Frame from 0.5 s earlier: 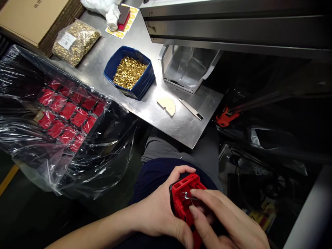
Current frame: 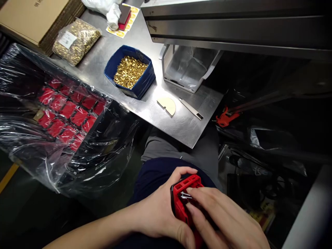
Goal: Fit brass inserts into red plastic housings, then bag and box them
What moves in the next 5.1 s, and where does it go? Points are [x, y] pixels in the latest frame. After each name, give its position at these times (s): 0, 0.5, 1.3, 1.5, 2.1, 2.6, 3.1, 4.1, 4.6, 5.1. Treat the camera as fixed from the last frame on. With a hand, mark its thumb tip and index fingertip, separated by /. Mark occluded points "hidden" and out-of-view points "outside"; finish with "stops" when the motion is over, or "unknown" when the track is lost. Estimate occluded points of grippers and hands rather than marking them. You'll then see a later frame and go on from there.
red plastic housing with black rim: [187, 206] [191, 212] [195, 209] [193, 209] [179, 184] [174, 175] [166, 170] [157, 163] [156, 156] [153, 153]
small metal clippers: [189, 198] [192, 199] [209, 194] [200, 198] [202, 133] [190, 131] [186, 118] [183, 119] hidden hidden
cream semicircular notched piece: [168, 104] [168, 104] [168, 104] [168, 104] [168, 104] [168, 104] [168, 104] [168, 104] [166, 103] [176, 104]
left hand: outside/[197, 178] outside/[200, 181] outside/[201, 177] outside/[201, 177] [184, 203]/[182, 152] [188, 215]/[174, 147] [181, 196]/[167, 145] [137, 151]/[170, 147] [136, 141]/[171, 145] [136, 141]/[161, 143]
right hand: [201, 214]/[189, 203] [208, 209]/[193, 200] [215, 207]/[210, 193] [205, 210]/[200, 195] [196, 136]/[198, 133] [188, 132]/[190, 131] [183, 119]/[186, 118] [192, 113]/[189, 110] [171, 106]/[174, 102] [174, 108]/[177, 105]

